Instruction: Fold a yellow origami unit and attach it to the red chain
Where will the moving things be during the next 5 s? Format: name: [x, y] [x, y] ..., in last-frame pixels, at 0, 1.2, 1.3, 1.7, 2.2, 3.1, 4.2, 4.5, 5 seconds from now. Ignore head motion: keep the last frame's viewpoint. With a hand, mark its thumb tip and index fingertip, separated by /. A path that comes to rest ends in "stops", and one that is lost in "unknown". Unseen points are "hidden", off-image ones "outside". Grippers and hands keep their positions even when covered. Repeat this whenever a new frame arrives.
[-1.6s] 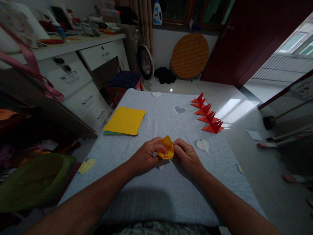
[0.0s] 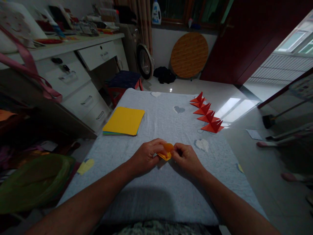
folded yellow origami paper: [166, 152] [163, 145] [163, 145] [163, 146] [163, 149] [160, 153] [158, 153] [160, 150] [160, 149]
left hand: [163, 156]/[168, 158] [164, 150]/[166, 151] [165, 150]/[165, 152] [165, 151]/[162, 143] [161, 144]/[162, 141] [159, 143]/[158, 145] [161, 142]/[161, 146] [160, 144]/[164, 142] [167, 150]/[163, 151]
right hand: [173, 153]/[175, 158] [172, 154]/[168, 153] [173, 153]/[169, 153] [174, 152]/[170, 153] [173, 153]/[169, 155] [172, 154]/[170, 155] [170, 155]/[169, 157] [170, 153]/[170, 153] [168, 153]/[168, 156]

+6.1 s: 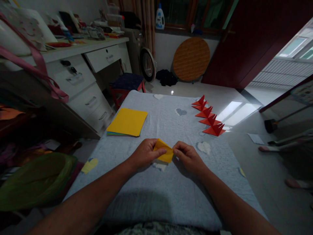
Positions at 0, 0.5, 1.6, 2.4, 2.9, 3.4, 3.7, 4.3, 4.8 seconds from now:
folded yellow origami paper: [164, 151] [161, 158] [169, 143] [170, 144] [169, 140] [169, 138] [169, 139] [169, 141] [169, 142]
left hand: [168, 151]/[166, 152] [163, 143]/[159, 148] [165, 147]/[165, 138] [165, 152]/[167, 147] [165, 148]/[171, 147] [164, 148]/[170, 145] [164, 148]/[170, 147] [166, 151]/[171, 146] [165, 152]/[170, 153]
right hand: [174, 150]/[175, 155] [170, 155]/[172, 161] [179, 146]/[179, 140] [179, 147]/[177, 146] [180, 146]/[180, 140] [180, 146]/[180, 142] [180, 147]/[178, 141] [177, 151]/[174, 143] [177, 152]/[175, 142]

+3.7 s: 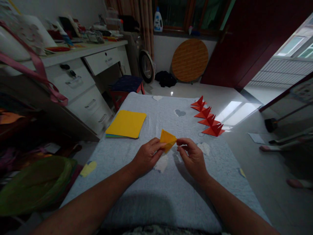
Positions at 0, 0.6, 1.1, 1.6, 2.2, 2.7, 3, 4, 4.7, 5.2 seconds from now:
folded yellow origami paper: [167, 140] [168, 142] [168, 143] [165, 143] [167, 143] [166, 144] [165, 145] [166, 150] [166, 148] [166, 150]
left hand: [163, 150]/[169, 148] [165, 152]/[170, 147] [164, 153]/[169, 155] [167, 155]/[169, 153] [163, 154]/[172, 150] [160, 154]/[172, 149] [161, 154]/[172, 150] [162, 154]/[174, 152] [162, 153]/[169, 150] [160, 154]/[172, 152]
right hand: [179, 148]/[177, 142] [176, 153]/[172, 144] [176, 153]/[173, 143] [173, 157]/[169, 145] [178, 153]/[175, 143] [181, 150]/[177, 146] [180, 152]/[174, 146] [179, 154]/[173, 147] [174, 158]/[173, 145] [178, 153]/[172, 153]

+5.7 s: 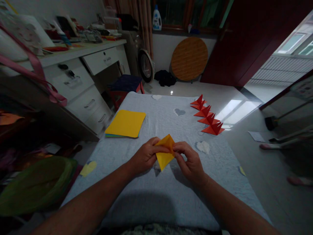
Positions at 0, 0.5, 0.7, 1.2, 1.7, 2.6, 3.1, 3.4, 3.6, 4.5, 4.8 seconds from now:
left hand: [161, 153]/[171, 153] [160, 152]/[170, 149] [160, 152]/[170, 147] [161, 153]/[172, 145] [161, 152]/[170, 144] [160, 153]/[165, 153] [161, 151]/[169, 149] [160, 151]/[167, 145] [163, 152]/[168, 152] [167, 158]/[171, 159] [168, 162]/[171, 163]
right hand: [176, 154]/[173, 150] [178, 152]/[173, 149] [178, 151]/[173, 150] [176, 153]/[169, 150] [172, 158]/[165, 150] [172, 156]/[167, 150] [172, 156]/[166, 152] [172, 157]/[166, 151] [172, 156]/[165, 152] [172, 150]/[173, 150] [170, 154]/[171, 152]

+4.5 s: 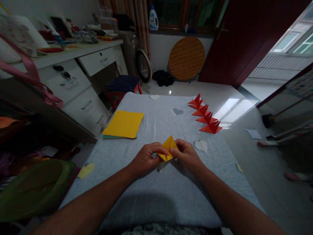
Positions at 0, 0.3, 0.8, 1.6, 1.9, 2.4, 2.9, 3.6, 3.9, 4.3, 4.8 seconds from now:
folded yellow origami paper: [168, 149] [169, 153] [170, 155] [166, 147] [166, 146] [166, 148] [168, 155] [166, 146] [166, 146] [164, 145] [164, 149]
left hand: [165, 157]/[169, 158] [166, 162]/[169, 162] [167, 164]/[170, 166] [168, 155]/[167, 153] [168, 154]/[162, 138] [167, 153]/[165, 153] [170, 160]/[169, 161] [167, 152]/[166, 154] [167, 152]/[168, 153] [167, 152]/[167, 150] [170, 156]/[170, 153]
right hand: [169, 150]/[171, 150] [168, 153]/[169, 152] [172, 146]/[175, 154] [169, 154]/[173, 144] [165, 154]/[167, 150] [169, 151]/[169, 144] [168, 152]/[170, 151] [165, 152]/[165, 151] [167, 153]/[166, 153] [171, 151]/[173, 145] [170, 151]/[168, 152]

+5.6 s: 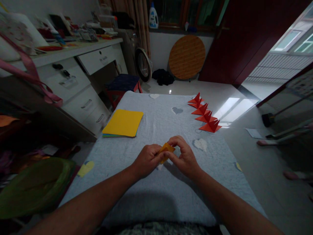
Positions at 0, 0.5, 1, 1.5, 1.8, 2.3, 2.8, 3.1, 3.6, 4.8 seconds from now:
folded yellow origami paper: [166, 150] [166, 151] [167, 156] [168, 156] [169, 158] [168, 160] [167, 156] [165, 156] [168, 158] [164, 141]
left hand: [169, 152]/[165, 161] [169, 154]/[167, 161] [169, 156]/[164, 164] [170, 157]/[166, 165] [171, 158]/[167, 165] [171, 158]/[168, 166] [171, 159]/[169, 163] [172, 161]/[170, 163] [171, 163]/[171, 160] [161, 147]/[158, 136]
right hand: [167, 151]/[168, 147] [168, 151]/[168, 149] [172, 150]/[170, 151] [173, 149]/[170, 151] [171, 149]/[170, 154] [171, 150]/[172, 155] [168, 151]/[170, 153] [169, 151]/[172, 156] [176, 141]/[176, 148] [172, 149]/[170, 139]

